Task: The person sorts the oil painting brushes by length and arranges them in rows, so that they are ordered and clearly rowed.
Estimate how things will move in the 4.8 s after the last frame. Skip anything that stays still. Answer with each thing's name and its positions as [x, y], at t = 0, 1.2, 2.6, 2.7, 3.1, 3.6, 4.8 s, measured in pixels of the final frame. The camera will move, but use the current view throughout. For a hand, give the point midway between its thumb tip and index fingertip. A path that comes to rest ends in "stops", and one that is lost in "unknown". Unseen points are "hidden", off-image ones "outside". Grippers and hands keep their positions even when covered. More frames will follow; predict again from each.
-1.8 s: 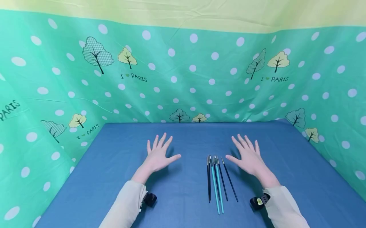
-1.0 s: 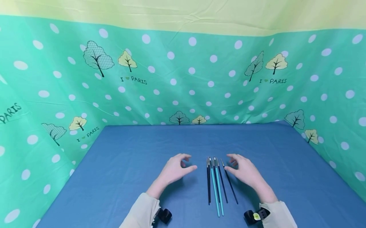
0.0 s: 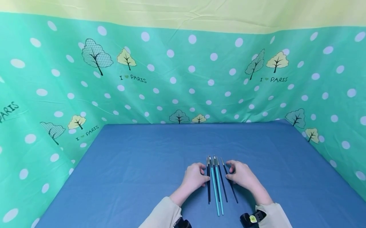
short dark paintbrush: [208, 181] [207, 178] [185, 162] [183, 161] [174, 152] [167, 150] [155, 145]
left hand: [207, 174] [206, 173] [185, 155] [182, 153] [172, 146] [165, 144] [153, 140]

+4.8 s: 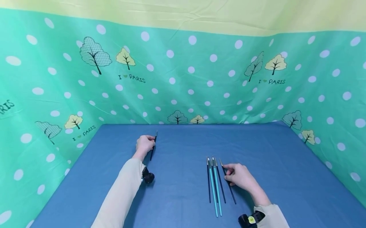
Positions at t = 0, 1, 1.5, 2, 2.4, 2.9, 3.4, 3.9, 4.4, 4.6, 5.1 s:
left hand: [151, 140] [152, 141] [152, 140] [164, 145] [182, 155] [200, 169] [208, 178] [209, 179] [208, 179] [208, 179] [206, 177]

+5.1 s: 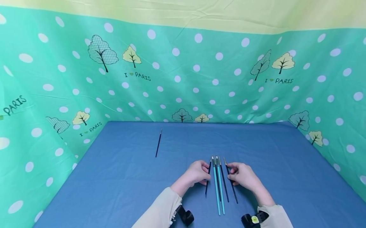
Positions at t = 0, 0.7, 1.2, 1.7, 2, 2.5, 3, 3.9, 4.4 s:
short dark paintbrush: [209, 175] [202, 166] [188, 154] [176, 147] [171, 144] [165, 142] stops
left hand: [209, 175] [200, 164] [187, 152] [174, 145] [168, 142] [162, 140] stops

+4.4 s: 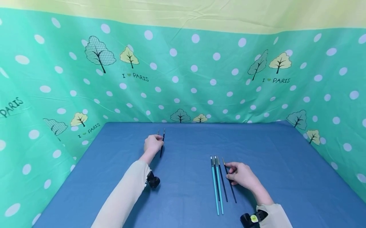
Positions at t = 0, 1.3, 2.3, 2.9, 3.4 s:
left hand: [160, 140] [205, 168] [213, 172] stops

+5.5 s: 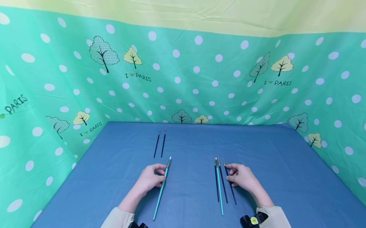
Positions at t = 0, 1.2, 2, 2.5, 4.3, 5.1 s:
long turquoise paintbrush: [162, 188] [144, 191] stops
short dark paintbrush: [217, 180] [217, 180] [217, 180] [217, 180] [217, 180] [209, 173]
left hand: [164, 174] [145, 179] [152, 170] [183, 164] [214, 172] [208, 164]

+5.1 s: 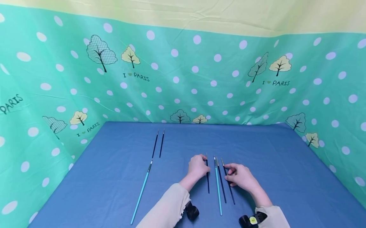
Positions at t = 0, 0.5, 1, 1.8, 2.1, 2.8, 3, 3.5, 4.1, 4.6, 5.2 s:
short dark paintbrush: [208, 174] [199, 166] [196, 164] [181, 154] [175, 150] [167, 144] stops
left hand: [206, 164] [197, 162] [197, 158] [180, 147] [174, 144] [164, 138] [163, 138] [164, 138] [165, 138] [173, 141] [192, 152]

